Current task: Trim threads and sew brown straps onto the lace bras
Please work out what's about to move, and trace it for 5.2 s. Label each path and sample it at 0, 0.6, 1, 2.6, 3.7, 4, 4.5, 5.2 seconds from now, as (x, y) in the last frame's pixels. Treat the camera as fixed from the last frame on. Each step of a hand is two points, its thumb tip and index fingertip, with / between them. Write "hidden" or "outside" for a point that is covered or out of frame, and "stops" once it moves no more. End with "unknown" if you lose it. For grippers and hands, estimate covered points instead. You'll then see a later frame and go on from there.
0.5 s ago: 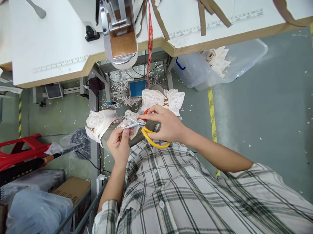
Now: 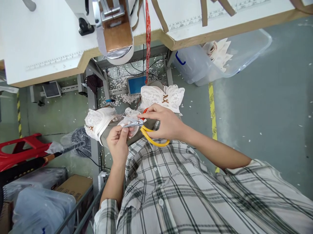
red and yellow scissors: (144, 124) (153, 118) (186, 69) outside stops
white lace bra: (130, 120) (129, 121) (126, 121) (128, 107) (132, 107) (137, 111) (130, 112) (133, 118)
thread snips on red cord: hidden hidden hidden (190, 87) (134, 115) (151, 102) (239, 42) hidden
left hand: (127, 128)/(126, 126) (126, 127)/(126, 128) (117, 129)/(114, 124) (117, 116)/(115, 113) (128, 120)/(127, 118) (128, 121)/(126, 119) (118, 122)/(116, 120) (122, 119)/(121, 117)
right hand: (145, 130)/(137, 117) (153, 123)/(148, 111) (182, 81)/(184, 59) (186, 88)/(179, 89) (133, 116)/(138, 122) (148, 93)/(146, 99) (235, 46)/(226, 49) (132, 120)/(128, 122)

